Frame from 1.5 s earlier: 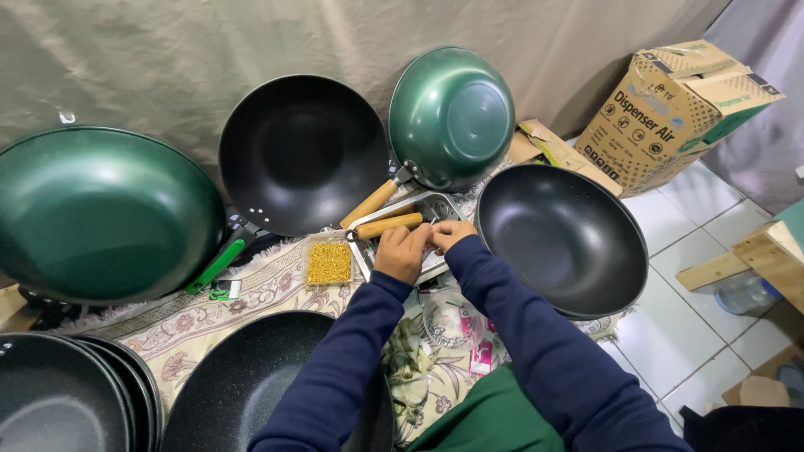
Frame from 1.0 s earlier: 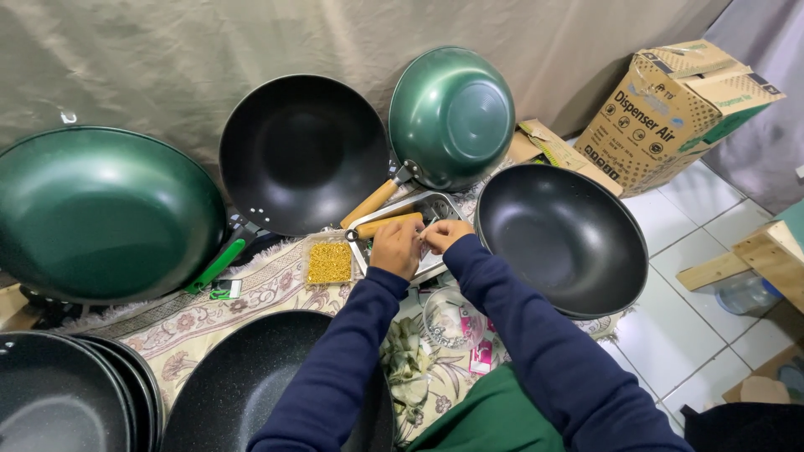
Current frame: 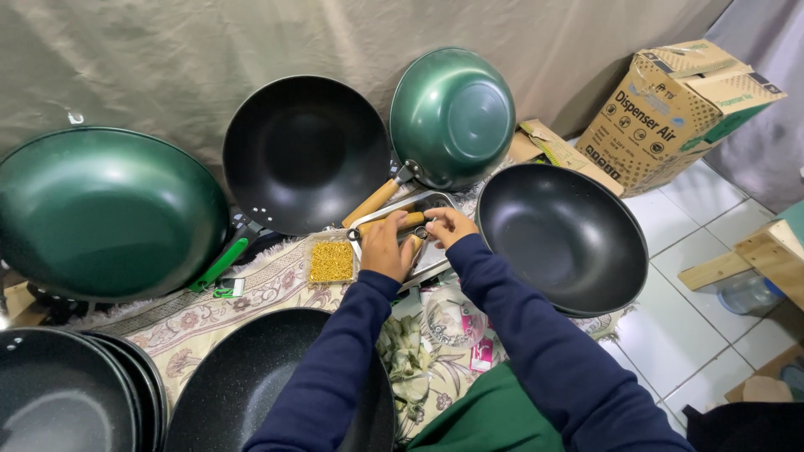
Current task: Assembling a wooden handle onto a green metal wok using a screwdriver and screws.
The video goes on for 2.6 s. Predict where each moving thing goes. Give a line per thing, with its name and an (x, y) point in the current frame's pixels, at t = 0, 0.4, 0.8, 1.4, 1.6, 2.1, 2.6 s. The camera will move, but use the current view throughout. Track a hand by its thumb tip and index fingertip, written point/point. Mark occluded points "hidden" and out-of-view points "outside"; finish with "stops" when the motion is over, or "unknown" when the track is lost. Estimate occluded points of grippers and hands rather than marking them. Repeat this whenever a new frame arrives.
crumpled greenish cloth rag: (404, 367) (404, 367) (409, 385) (381, 275) (389, 253) (375, 266) (351, 301)
left hand: (413, 239)/(404, 212) (380, 302)/(371, 287) (384, 327)/(362, 300) (377, 328)/(365, 296) (377, 328)/(364, 296) (376, 327)/(361, 303) (374, 328)/(358, 310)
right hand: (430, 225)/(428, 216) (408, 333)/(399, 325) (406, 365)/(384, 341) (395, 266)/(398, 237) (401, 256)/(402, 228) (397, 267)/(392, 239) (363, 302)/(363, 276)

